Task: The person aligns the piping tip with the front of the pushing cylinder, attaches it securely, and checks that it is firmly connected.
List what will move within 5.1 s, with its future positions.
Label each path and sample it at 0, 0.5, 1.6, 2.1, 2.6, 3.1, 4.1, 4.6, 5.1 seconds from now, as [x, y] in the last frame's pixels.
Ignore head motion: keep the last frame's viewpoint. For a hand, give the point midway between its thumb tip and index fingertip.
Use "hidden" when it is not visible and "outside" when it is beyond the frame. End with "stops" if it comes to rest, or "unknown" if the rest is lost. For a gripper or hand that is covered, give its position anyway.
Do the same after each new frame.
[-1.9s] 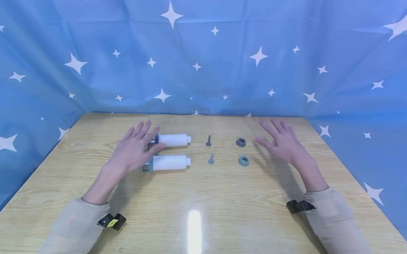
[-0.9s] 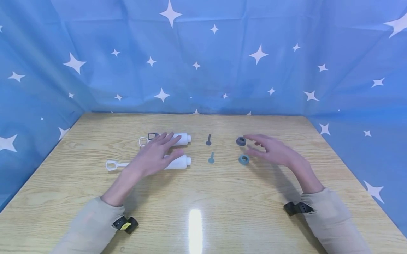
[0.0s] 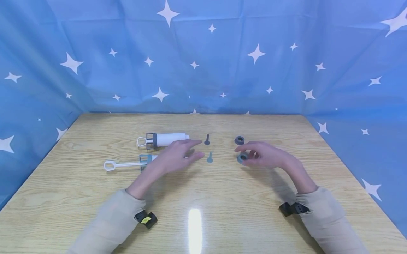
teal piping tip: [210, 158] [210, 158] [211, 159] [211, 152] [210, 147] [209, 151] [215, 153] [219, 154] [226, 153]
teal coupler ring: [242, 159] [242, 160] [241, 158] [238, 150] [235, 148] [232, 148] [224, 153] stops
left hand: [208, 147] [215, 151] [219, 158] [218, 152] [216, 151] [214, 154] [222, 156] [224, 157] [223, 152]
right hand: [244, 158] [246, 162] [246, 158] [244, 151] [241, 148] [238, 148] [231, 155] stops

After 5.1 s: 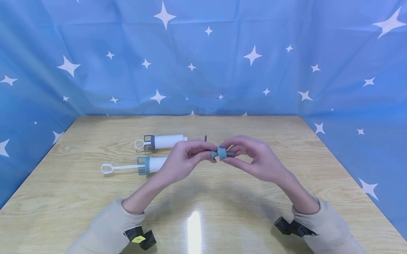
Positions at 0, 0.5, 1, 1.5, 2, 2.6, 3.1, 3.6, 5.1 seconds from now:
teal piping tip: [224, 154] [228, 153] [229, 154] [229, 160] [231, 161] [232, 157] stops
teal coupler ring: [222, 153] [220, 156] [219, 157] [217, 159] [218, 161] [219, 157] [220, 157] stops
left hand: [220, 153] [220, 155] [220, 156] [219, 157] [220, 158] [218, 156] [201, 158] [193, 156] [175, 164]
right hand: [229, 156] [226, 158] [226, 160] [225, 162] [225, 164] [227, 161] [227, 159] [227, 158] [229, 156]

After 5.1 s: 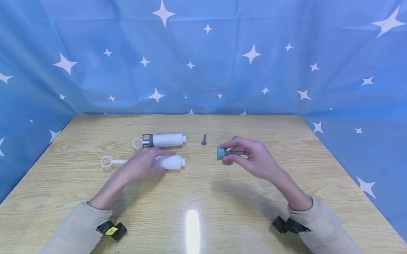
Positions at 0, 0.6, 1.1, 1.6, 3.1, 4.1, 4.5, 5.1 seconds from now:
white piping syringe with teal handle: [162, 162] [162, 154] [170, 152] [176, 153] [184, 162] stops
left hand: [174, 163] [170, 155] [179, 152] [186, 153] [196, 162] stops
right hand: [228, 155] [230, 152] [231, 151] [232, 151] [223, 163] [222, 154] [222, 158] [221, 158]

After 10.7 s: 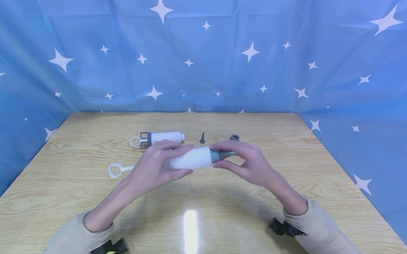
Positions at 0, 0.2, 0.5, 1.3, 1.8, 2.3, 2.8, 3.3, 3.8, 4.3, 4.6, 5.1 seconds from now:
white piping syringe with teal handle: [183, 159] [183, 159] [183, 159] [184, 160] [185, 159] [187, 158] [189, 150] [187, 153] [188, 158] stops
teal piping tip: [226, 155] [226, 154] [225, 155] [226, 156] [227, 154] [228, 150] [232, 145] [226, 156] [223, 159] stops
teal coupler ring: [215, 155] [215, 156] [214, 156] [215, 156] [217, 155] [219, 151] [221, 146] [215, 155] [214, 159] stops
left hand: [197, 161] [196, 160] [196, 160] [198, 162] [199, 161] [196, 158] [188, 152] [182, 155] [183, 158] [184, 157] stops
right hand: [218, 157] [217, 158] [218, 159] [219, 159] [220, 157] [221, 153] [225, 148] [217, 157] stops

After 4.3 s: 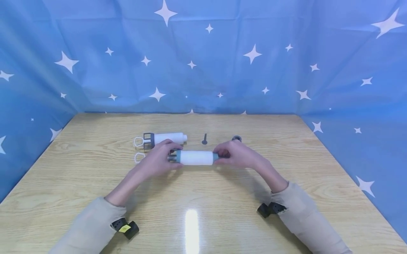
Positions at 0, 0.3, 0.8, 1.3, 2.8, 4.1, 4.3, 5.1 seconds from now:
dark gray coupler ring: [237, 139] [237, 139] [237, 139] [237, 139] [237, 139] [237, 142] [237, 142] [232, 132]
left hand: [187, 158] [189, 158] [189, 156] [189, 152] [202, 137] [212, 140] [212, 141] [213, 137]
right hand: [219, 161] [220, 161] [220, 160] [224, 151] [245, 135] [242, 144] [242, 144] [237, 134]

